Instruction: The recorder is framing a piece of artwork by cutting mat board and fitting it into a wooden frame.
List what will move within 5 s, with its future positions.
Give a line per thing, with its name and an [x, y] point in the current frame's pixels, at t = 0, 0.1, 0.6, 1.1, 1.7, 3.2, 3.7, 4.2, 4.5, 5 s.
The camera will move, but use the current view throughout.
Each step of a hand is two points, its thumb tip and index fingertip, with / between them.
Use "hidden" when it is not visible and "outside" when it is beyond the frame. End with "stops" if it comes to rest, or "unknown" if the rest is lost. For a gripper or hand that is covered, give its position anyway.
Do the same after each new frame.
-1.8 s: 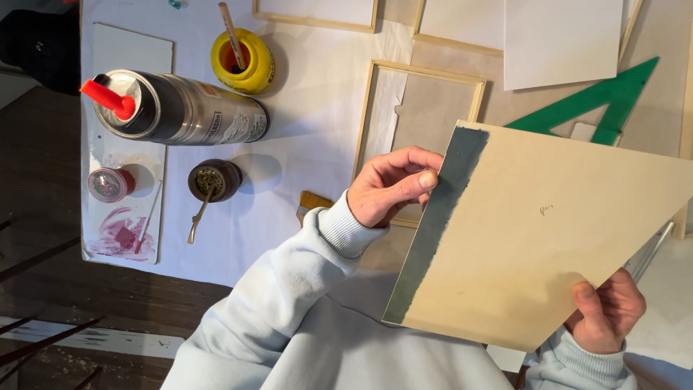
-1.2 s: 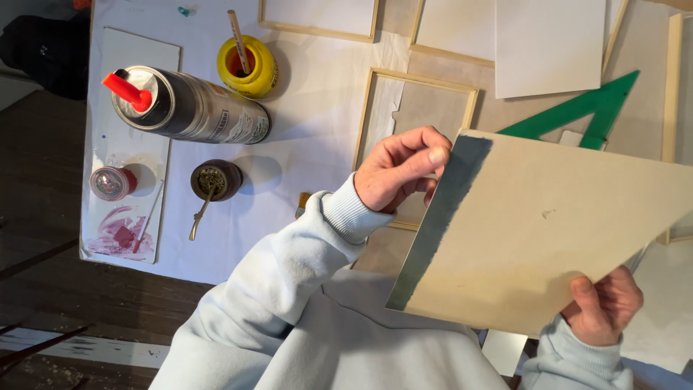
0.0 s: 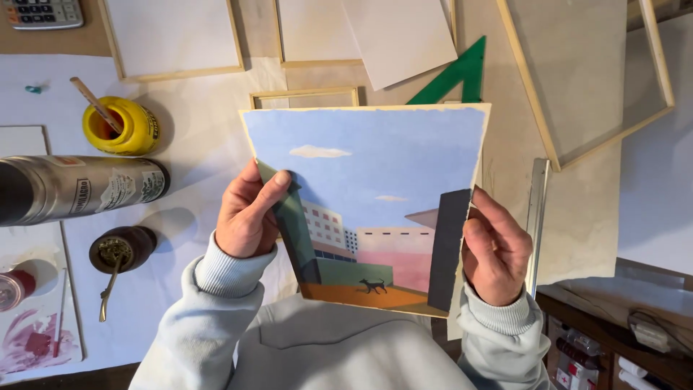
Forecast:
painted street-scene artwork board: [370, 211] [371, 213] [369, 222] [368, 224] [369, 224] [350, 178] [354, 184] [360, 186] [364, 182] [391, 177]
left hand: [280, 176]/[282, 163] [279, 179]/[281, 167] [279, 186]/[287, 176] [278, 192]/[285, 185] [279, 189]/[286, 181] [265, 140]/[270, 131] [250, 143]/[271, 121] [243, 139]/[256, 130] [255, 146]/[275, 132] [304, 204]/[299, 178]
right hand: [475, 229]/[479, 195] [476, 231]/[479, 199] [478, 226]/[487, 183] [476, 210]/[493, 155] [475, 209]/[493, 156] [444, 202]/[449, 165] [445, 197]/[452, 161] [445, 185]/[443, 154] [444, 193]/[443, 161] [452, 190]/[452, 165]

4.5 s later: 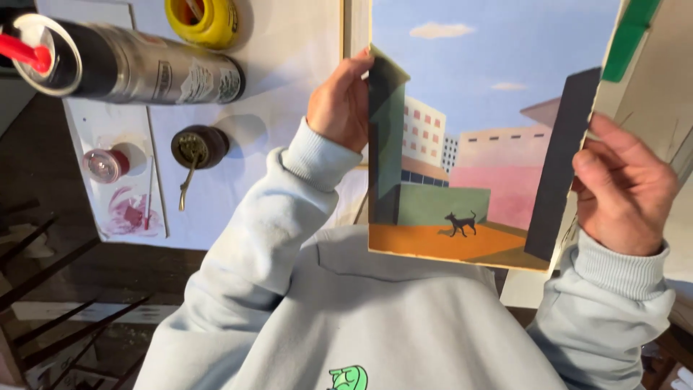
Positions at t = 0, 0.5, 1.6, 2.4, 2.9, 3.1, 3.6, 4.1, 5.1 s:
painted street-scene artwork board: [479, 130] [511, 131] [529, 111] [446, 97] [415, 92] [417, 88] [413, 87] [413, 86] [412, 72]
light wooden picture frame with glass: [353, 32] [353, 32] [353, 32] [353, 32] [353, 32] [353, 32] [353, 32] [419, 62] [443, 40]
left hand: [361, 63]/[386, 51] [396, 144]/[395, 114] [440, 179]/[435, 131] [398, 164]/[393, 121] [371, 138]/[345, 98] [365, 135]/[348, 97] [353, 130]/[350, 97] [370, 131]/[355, 91] [434, 128]/[412, 87]
right hand: [581, 164]/[597, 122] [592, 164]/[604, 130] [572, 167]/[598, 139] [508, 128]/[560, 82] [472, 130]/[486, 103] [470, 126]/[483, 102] [459, 121]/[471, 100] [457, 124]/[477, 98] [469, 125]/[480, 101]

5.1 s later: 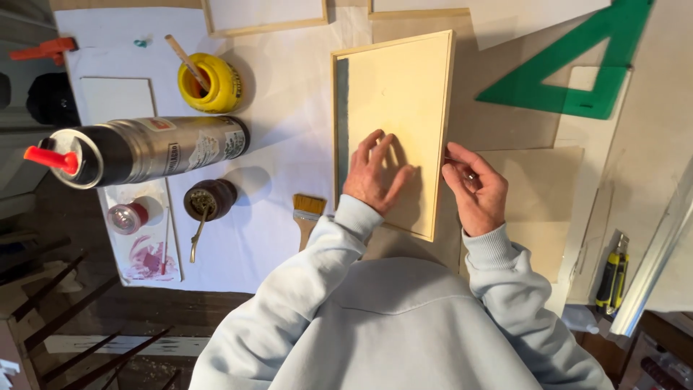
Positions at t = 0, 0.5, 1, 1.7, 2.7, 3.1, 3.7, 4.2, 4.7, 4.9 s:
painted street-scene artwork board: [390, 125] [354, 140] [322, 141] [364, 167] [381, 160] [387, 152] [398, 148] [404, 149] [410, 149] [411, 147]
light wooden picture frame with glass: [390, 130] [355, 139] [322, 141] [373, 176] [388, 176] [391, 167] [391, 169] [399, 173] [400, 182] [404, 177]
left hand: [414, 173]/[392, 136] [366, 183]/[337, 123] [320, 182]/[316, 163] [290, 218]/[301, 195] [300, 217]/[315, 193] [300, 213]/[313, 190] [314, 214]/[325, 183] [319, 214]/[330, 188] [318, 206]/[340, 178] [319, 205]/[339, 181]
right hand: [445, 169]/[454, 147] [391, 152]/[378, 131] [354, 148]/[348, 138] [472, 162]/[457, 148] [494, 164]/[473, 143] [503, 160]/[480, 135] [514, 153]/[495, 132] [519, 153]/[500, 137] [522, 146]/[500, 134] [520, 146]/[499, 136]

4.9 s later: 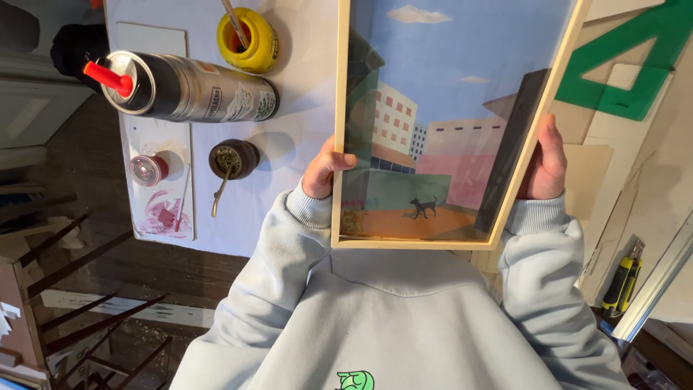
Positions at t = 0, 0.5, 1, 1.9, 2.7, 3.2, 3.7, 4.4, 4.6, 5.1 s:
painted street-scene artwork board: [442, 115] [380, 115] [357, 92] [376, 100] [352, 95] [333, 117] [443, 172] [527, 259] [548, 261] outside
light wooden picture frame with glass: [442, 115] [374, 115] [349, 97] [393, 101] [425, 104] [420, 110] [405, 110] [386, 109] stops
cream paper sheet: [579, 190] [579, 190] [579, 190] [579, 190] [579, 190] [579, 190] [579, 190] [579, 190] [579, 190] [629, 319]
left hand: [346, 161]/[367, 141] [349, 157]/[346, 148] [371, 130]/[345, 93] [386, 119]/[370, 83] [349, 114]/[341, 102] [290, 151]/[287, 137] [346, 183]/[352, 168] [464, 247]/[462, 241] [475, 244]/[472, 237] [468, 293]/[505, 271]
right hand: [551, 125]/[531, 115] [445, 111]/[434, 103] [379, 125]/[373, 96] [375, 155]/[400, 104] [478, 134]/[491, 106] [452, 136]/[464, 117] [572, 189]/[540, 169] [583, 292]/[587, 279] [605, 305]/[608, 288] outside

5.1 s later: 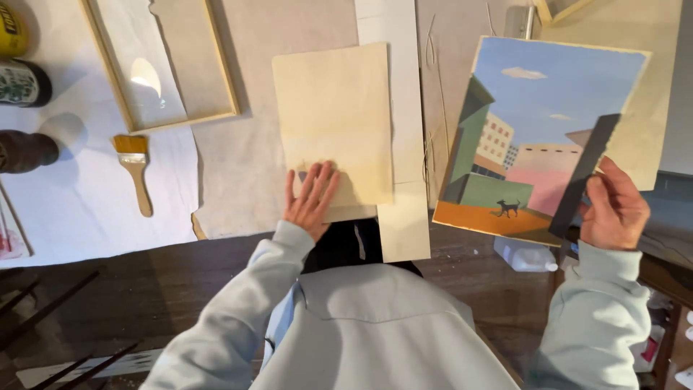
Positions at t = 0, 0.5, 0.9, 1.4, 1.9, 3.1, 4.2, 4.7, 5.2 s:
painted street-scene artwork board: [533, 141] [464, 129] [429, 109] [428, 78] [428, 78] [428, 78] [390, 99] [391, 105] [356, 62]
cream paper sheet: [334, 130] [321, 137] [363, 138] [356, 104] [355, 105] [360, 96] [319, 147] [321, 153] [367, 121]
left hand: [323, 214]/[336, 172] [271, 236]/[277, 220] [330, 225]/[337, 220] [365, 173]/[343, 127] [363, 145]/[344, 97] [334, 113]/[307, 79] [347, 161]/[336, 139] [345, 163]/[337, 140] [342, 149]/[385, 74]
right hand: [594, 185]/[605, 164] [523, 156]/[528, 131] [443, 127]/[442, 109] [420, 173]/[433, 154] [404, 178]/[429, 152] [412, 159]/[429, 129] [403, 139]/[433, 102] [432, 115]/[426, 100] [392, 155]/[401, 114]

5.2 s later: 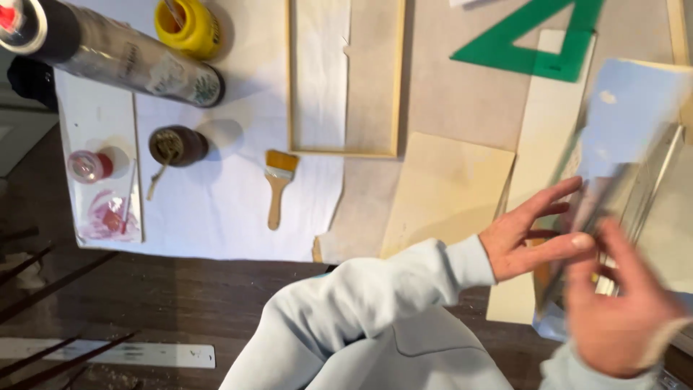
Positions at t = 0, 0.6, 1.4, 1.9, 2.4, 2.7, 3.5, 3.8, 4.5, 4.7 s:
painted street-scene artwork board: [606, 184] [360, 94] [336, 10] outside [337, 8] outside outside outside stops
left hand: [574, 246]/[578, 180] [316, 116]/[313, 103] [290, 48]/[279, 25] [293, 30]/[276, 7] [301, 38]/[282, 24] [304, 34]/[282, 20] [283, 43]/[266, 7] [278, 82]/[272, 59] [284, 53]/[273, 19] [285, 48]/[278, 19]
right hand: [583, 251]/[609, 223] [419, 143]/[431, 114] [396, 70]/[406, 45] [395, 63]/[408, 37] [394, 72]/[406, 48] [392, 68]/[405, 45] [393, 68]/[403, 44] [392, 62]/[397, 40] [397, 63]/[402, 34] [392, 61]/[398, 31]

